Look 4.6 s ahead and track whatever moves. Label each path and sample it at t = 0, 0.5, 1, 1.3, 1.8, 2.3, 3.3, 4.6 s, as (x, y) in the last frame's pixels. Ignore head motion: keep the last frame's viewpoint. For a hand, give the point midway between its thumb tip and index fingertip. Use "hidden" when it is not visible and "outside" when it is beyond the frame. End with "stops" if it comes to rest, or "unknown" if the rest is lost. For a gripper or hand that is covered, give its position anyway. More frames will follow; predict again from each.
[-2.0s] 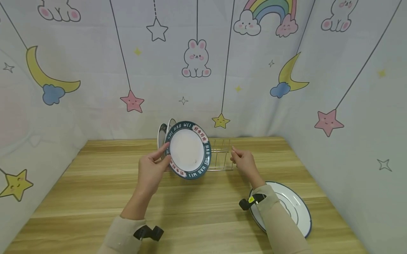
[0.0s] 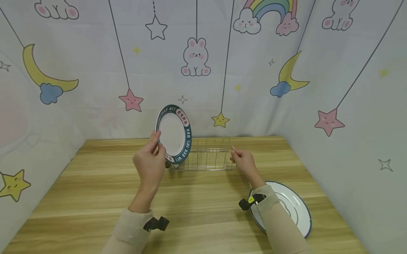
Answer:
teal-rimmed plate with lettering: (174, 135) (174, 135) (175, 135) (175, 136) (173, 138) (175, 144) (180, 150) (182, 145)
left hand: (157, 136) (156, 134) (156, 131) (156, 130) (155, 129) (160, 132) (170, 137) (176, 143)

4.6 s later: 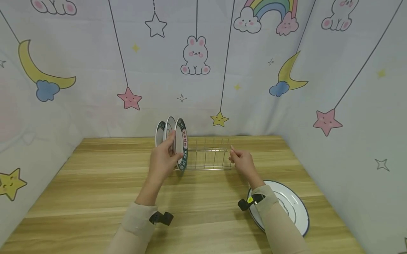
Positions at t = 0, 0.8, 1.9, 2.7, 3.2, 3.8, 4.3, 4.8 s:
left hand: (176, 142) (178, 145) (163, 145) (147, 147) (147, 150) (152, 151) (156, 152) (156, 153)

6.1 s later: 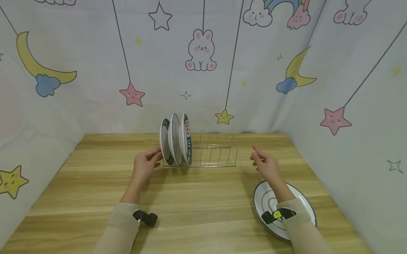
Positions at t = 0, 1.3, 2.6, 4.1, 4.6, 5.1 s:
white plate with thin blue rim: (285, 210) (285, 210) (285, 209) (282, 198) (276, 189) (276, 187)
right hand: (249, 149) (267, 183) (253, 192) (251, 197) stops

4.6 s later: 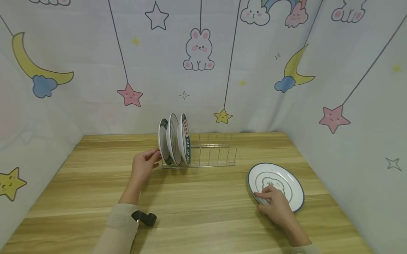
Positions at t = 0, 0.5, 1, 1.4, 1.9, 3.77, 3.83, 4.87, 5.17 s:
white plate with thin blue rim: (275, 188) (275, 186) (275, 183) (273, 180) (268, 174) (236, 143) (233, 142) (207, 135) (205, 134)
right hand: (253, 199) (253, 196) (256, 189) (257, 184) (264, 176) (246, 137) (244, 136) (214, 125) (210, 124)

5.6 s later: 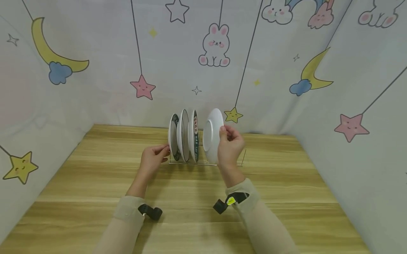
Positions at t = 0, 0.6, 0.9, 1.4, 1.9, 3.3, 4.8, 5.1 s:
white plate with thin blue rim: (214, 135) (211, 137) (209, 136) (203, 135) stops
wire dish rack: (205, 154) (205, 154) (205, 154) (205, 154) (205, 154) (205, 154) (205, 154) (214, 151)
right hand: (218, 126) (213, 129) (209, 130) (200, 133) (205, 134) (248, 145) (241, 150) (242, 152)

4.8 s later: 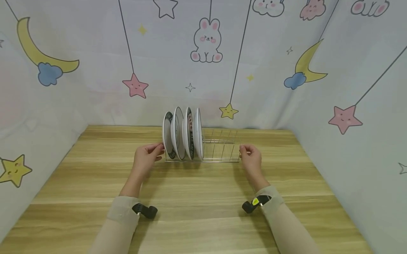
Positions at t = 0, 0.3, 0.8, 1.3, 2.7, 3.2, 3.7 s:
teal-rimmed plate with lettering: (189, 133) (189, 134) (190, 135) (191, 137) (183, 140) (179, 141) (173, 141)
white plate with thin blue rim: (198, 133) (199, 135) (199, 136) (201, 138) (196, 143) (193, 145) (189, 145)
wire dish rack: (206, 147) (206, 149) (207, 151) (208, 154) (206, 164) (205, 167) (203, 167)
white plate with dark green border: (168, 135) (169, 135) (168, 135) (169, 136) (161, 138) (158, 138) (153, 138)
white plate with line drawing: (179, 133) (179, 133) (179, 134) (180, 135) (172, 136) (168, 136) (162, 137)
left hand: (161, 144) (161, 144) (159, 147) (159, 153) (181, 173) (193, 173) (200, 171)
right hand: (236, 146) (237, 148) (238, 151) (238, 157) (231, 170) (227, 176) (221, 180)

